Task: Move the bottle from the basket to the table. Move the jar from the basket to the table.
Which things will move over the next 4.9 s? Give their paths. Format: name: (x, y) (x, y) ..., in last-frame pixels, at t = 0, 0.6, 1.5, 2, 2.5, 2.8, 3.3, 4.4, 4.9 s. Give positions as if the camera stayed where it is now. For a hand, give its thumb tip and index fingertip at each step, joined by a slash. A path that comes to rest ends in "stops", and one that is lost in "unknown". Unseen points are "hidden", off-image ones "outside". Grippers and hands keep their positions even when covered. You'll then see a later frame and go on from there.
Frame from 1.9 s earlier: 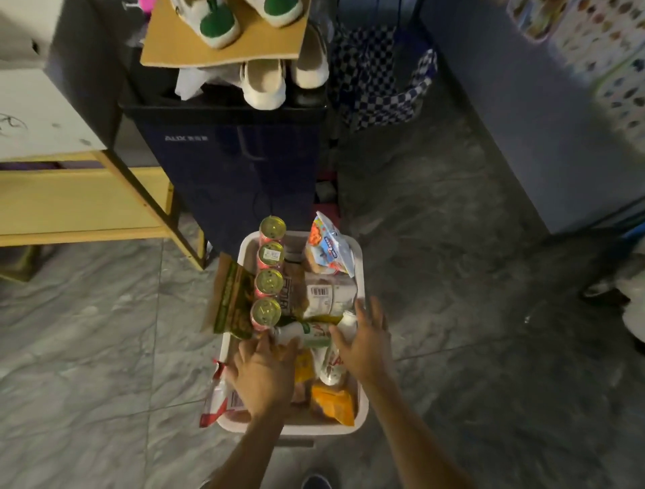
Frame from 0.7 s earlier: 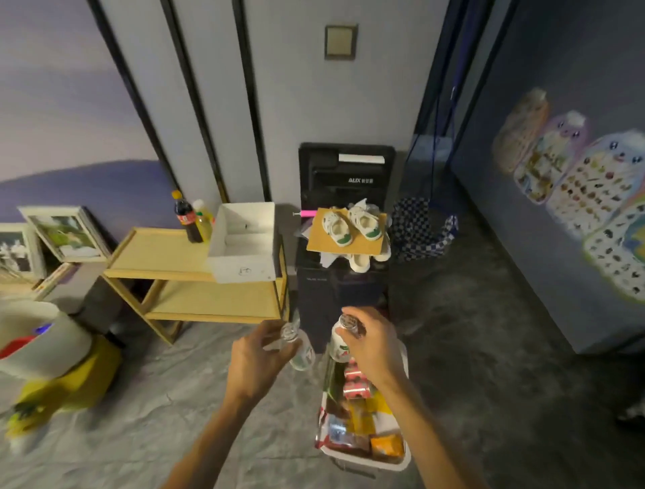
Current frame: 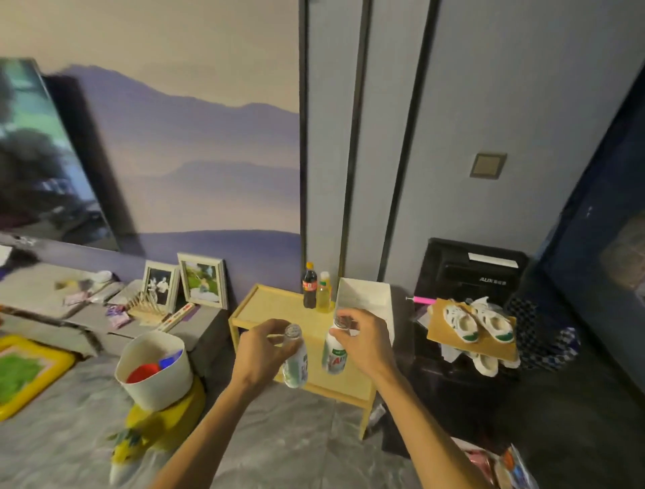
small white drink bottle: (294, 361) (255, 282) (276, 273) (281, 288) stops
small white drink bottle: (336, 348) (284, 278) (290, 282) (293, 295) stops
left hand: (300, 340)/(293, 327) (259, 272)/(254, 264) (277, 272)/(277, 269) (283, 291)/(284, 285) (286, 287)/(285, 280) (278, 246)/(272, 241) (264, 204)/(248, 198) (367, 345)/(361, 309) (455, 433)/(438, 384)
right hand: (331, 331)/(337, 315) (282, 266)/(287, 256) (288, 275)/(292, 271) (292, 289)/(293, 284) (285, 288)/(295, 277) (283, 244)/(299, 239) (292, 205)/(322, 203) (427, 394)/(511, 425) (504, 488)/outside

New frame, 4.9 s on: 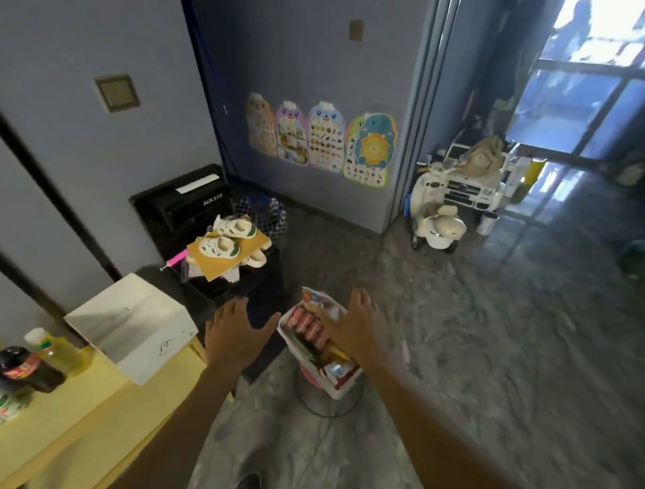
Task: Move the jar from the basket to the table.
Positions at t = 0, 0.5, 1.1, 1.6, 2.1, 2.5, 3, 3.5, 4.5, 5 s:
four-pack of pink jars: (308, 327) (308, 327) (310, 327) (308, 326) (300, 286) (225, 249) (1, 329) outside (40, 424) (46, 415)
left hand: (281, 310)/(246, 297) (289, 295)/(272, 286) (299, 325)/(302, 304) (293, 324)/(297, 316) (283, 287)/(280, 276) (202, 258)/(197, 243) outside outside (14, 455)/outside outside
right hand: (322, 304)/(355, 289) (305, 302)/(331, 305) (313, 336)/(331, 322) (317, 332)/(327, 321) (315, 295)/(324, 280) (249, 257)/(255, 230) (47, 320)/(39, 282) outside (75, 413)/(71, 392) outside/(19, 358)

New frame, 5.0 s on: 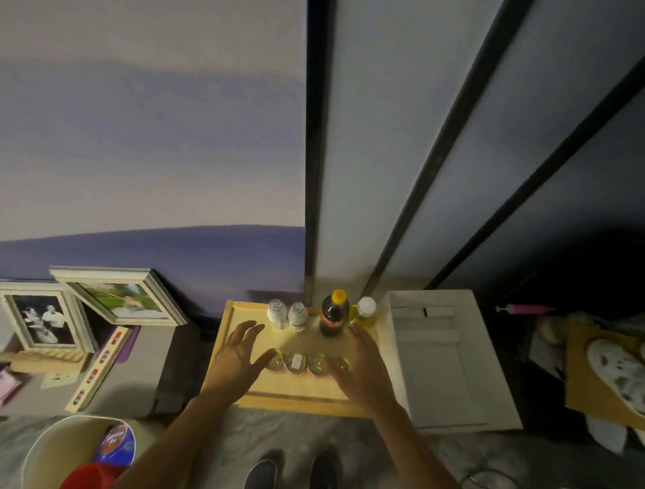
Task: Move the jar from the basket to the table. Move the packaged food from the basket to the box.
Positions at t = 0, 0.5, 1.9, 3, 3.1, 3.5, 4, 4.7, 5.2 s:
blue and red snack bag: outside outside outside outside outside outside outside outside (514, 353)
clear and yellow snack packet: outside outside outside outside outside outside outside outside (605, 386)
left hand: (278, 345)/(264, 322) (223, 303)/(175, 247) outside outside outside outside outside outside (539, 377)/(515, 312)
right hand: (322, 351)/(344, 321) (377, 332)/(453, 279) unknown

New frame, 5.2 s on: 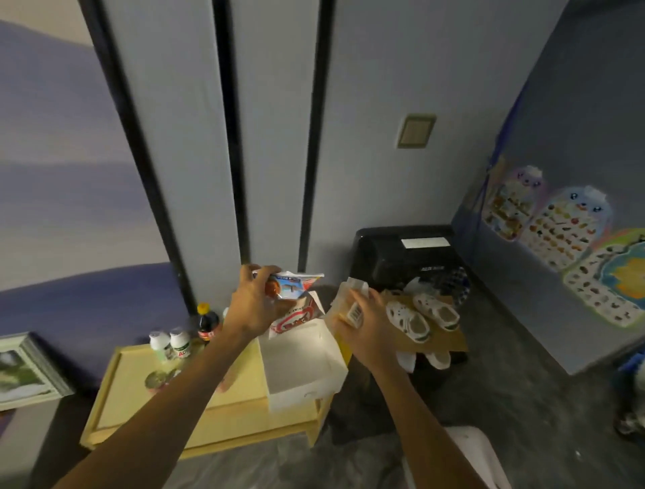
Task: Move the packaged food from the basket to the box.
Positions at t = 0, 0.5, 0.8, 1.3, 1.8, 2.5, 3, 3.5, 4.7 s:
blue and red snack bag: (293, 298) (281, 296) (281, 310) (276, 314) (271, 317) stops
clear and yellow snack packet: (348, 307) (309, 309) (304, 321) (300, 330) (307, 337) stops
green snack packet: outside outside outside outside outside outside outside outside (495, 488)
left hand: (295, 302)/(280, 270) (289, 301)/(274, 279) (288, 314)/(273, 297) (281, 322)/(264, 304) (283, 297)/(262, 273) (410, 371)/(394, 315) outside/(499, 455) outside/(474, 483) (483, 485)/(485, 469)
right hand: (335, 316)/(351, 290) (297, 316)/(305, 291) (293, 322)/(297, 300) (292, 326)/(296, 306) (305, 288)/(321, 272) (467, 428)/(527, 422) outside outside outside

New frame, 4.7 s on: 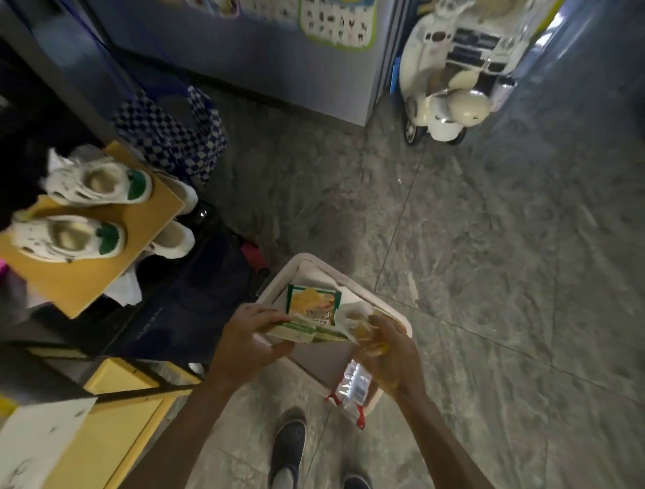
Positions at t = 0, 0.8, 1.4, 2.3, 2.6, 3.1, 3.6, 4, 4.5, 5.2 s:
green snack packet: (305, 332) hidden outside outside outside outside stops
clear packet of golden snacks: (361, 331) outside outside outside outside outside stops
red and silver snack packet: (352, 389) (352, 389) (352, 389) (352, 389) (352, 389) (352, 389) (352, 389) (352, 389) (352, 389) (359, 369)
small orange snack packet: (386, 338) (386, 338) (386, 338) (386, 338) (386, 338) (386, 338) (386, 338) (386, 338) (386, 338) (381, 326)
right hand: (350, 348)/(364, 318) outside/(28, 342) outside outside outside outside outside/(59, 315) outside/(595, 417) (423, 368)/(457, 346) (373, 332)/(390, 319)

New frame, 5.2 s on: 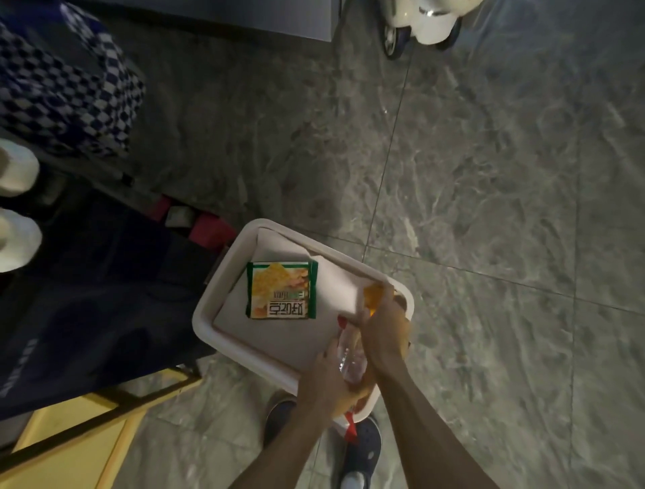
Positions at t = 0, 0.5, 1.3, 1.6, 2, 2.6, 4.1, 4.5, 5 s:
red and silver snack packet: (351, 358) (295, 328) hidden hidden hidden outside outside stops
small orange snack packet: (374, 296) (413, 272) hidden hidden hidden outside outside stops
left hand: (379, 380)/(346, 336) (323, 358)/(286, 292) unknown
right hand: (363, 307)/(384, 288) (407, 277)/(414, 256) unknown

